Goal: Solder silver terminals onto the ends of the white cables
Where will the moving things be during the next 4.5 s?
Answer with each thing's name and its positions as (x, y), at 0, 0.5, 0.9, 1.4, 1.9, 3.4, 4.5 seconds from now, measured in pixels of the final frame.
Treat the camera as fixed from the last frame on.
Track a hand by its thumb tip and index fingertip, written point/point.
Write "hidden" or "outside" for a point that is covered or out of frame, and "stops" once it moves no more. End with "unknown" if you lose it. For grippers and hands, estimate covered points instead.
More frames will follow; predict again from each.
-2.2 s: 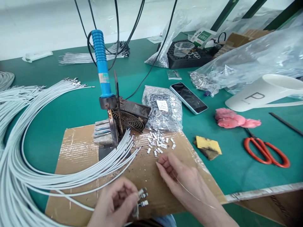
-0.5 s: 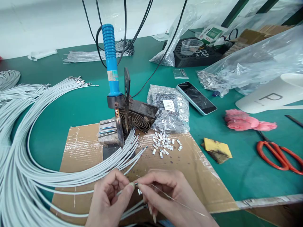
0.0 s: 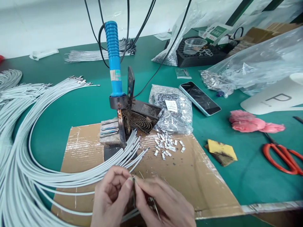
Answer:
thin solder wire: (154, 203) (175, 197) (175, 198) (180, 197) (179, 196) (154, 171) (154, 172)
white cable: (121, 188) (120, 189) (120, 188) (120, 188) (120, 187) (110, 161) (109, 161)
small silver terminal: (134, 178) (136, 179) (137, 179) (139, 179) (137, 180) (126, 150) (125, 151)
left hand: (134, 174)/(131, 180) (137, 180)/(133, 181) (138, 179)/(132, 182) (138, 179)/(131, 185) (136, 180)/(132, 186) (119, 152)/(121, 157) (119, 152)/(121, 156)
right hand: (138, 184)/(128, 181) (137, 178)/(133, 179) (138, 176)/(136, 180) (140, 174)/(138, 177) (137, 175)/(133, 174) (139, 154)/(142, 166) (137, 155)/(141, 168)

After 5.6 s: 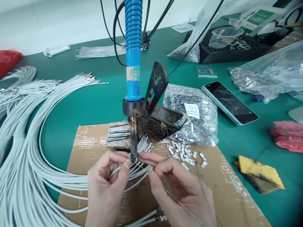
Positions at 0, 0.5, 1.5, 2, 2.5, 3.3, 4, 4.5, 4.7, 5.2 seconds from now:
right hand: (149, 167)/(152, 185) (149, 168)/(151, 184) (148, 168)/(151, 185) (148, 168)/(150, 183) (147, 168)/(150, 183) (147, 166)/(150, 183) (146, 168)/(148, 183) (145, 168)/(148, 182) stops

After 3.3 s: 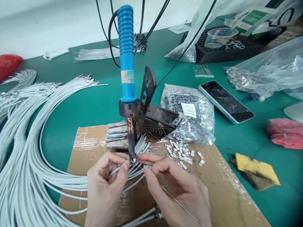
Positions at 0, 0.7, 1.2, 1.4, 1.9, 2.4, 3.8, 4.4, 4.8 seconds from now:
thin solder wire: (169, 194) (170, 194) (169, 194) (169, 195) (170, 197) (180, 196) (259, 219) (253, 226) (211, 222)
white cable: (115, 171) (115, 171) (115, 171) (115, 172) (115, 171) (118, 179) (137, 217) hidden hidden
white cable: (134, 183) (134, 183) (134, 183) (134, 183) (134, 183) (134, 183) (135, 189) (139, 207) (136, 207)
small silver terminal: hidden hidden hidden hidden hidden hidden (185, 165) (188, 174) (158, 189)
left hand: (128, 163)/(128, 168) (126, 161)/(128, 167) (127, 162)/(128, 168) (127, 162)/(128, 168) (127, 161)/(127, 167) (132, 168)/(129, 174) (113, 197)/(117, 198) (148, 195)/(142, 200) (145, 194)/(141, 200)
right hand: (145, 166)/(148, 182) (143, 167)/(146, 182) (143, 167)/(146, 180) (143, 166)/(145, 178) (143, 167)/(145, 179) (153, 162)/(151, 169) (195, 165)/(187, 166) (188, 176)/(191, 182) (157, 187)/(160, 187)

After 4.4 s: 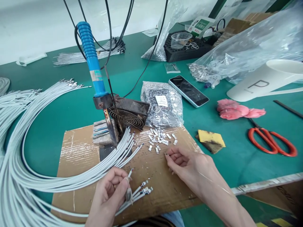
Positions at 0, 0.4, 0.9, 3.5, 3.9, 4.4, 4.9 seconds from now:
red-handled scissors: (270, 139) (270, 139) (270, 139) (270, 139) (238, 164) (177, 213) (156, 215)
thin solder wire: (208, 180) (179, 182) (169, 189) hidden hidden hidden (170, 210)
white cable: (124, 185) (121, 185) (118, 189) hidden (119, 202) (114, 217) (114, 221)
small silver terminal: (166, 154) (142, 170) (131, 180) (149, 163) stops
left hand: (132, 174)/(130, 183) (129, 174)/(129, 183) (130, 179)/(130, 190) unknown
right hand: (166, 156)/(168, 160) (139, 168)/(143, 169) (132, 178)/(126, 181) unknown

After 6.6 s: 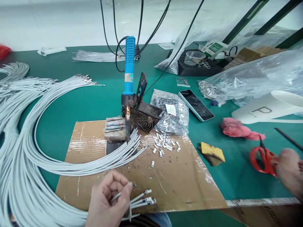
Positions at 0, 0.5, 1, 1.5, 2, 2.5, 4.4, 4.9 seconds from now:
thin solder wire: hidden hidden (155, 193) (182, 178) (182, 186) (168, 181) hidden hidden
white cable: (117, 196) (119, 192) (120, 191) (120, 191) (118, 186) (119, 185) (114, 156) (115, 155)
small silver terminal: (152, 164) (152, 164) (152, 164) (152, 164) (150, 163) (138, 173) (130, 145) (130, 144)

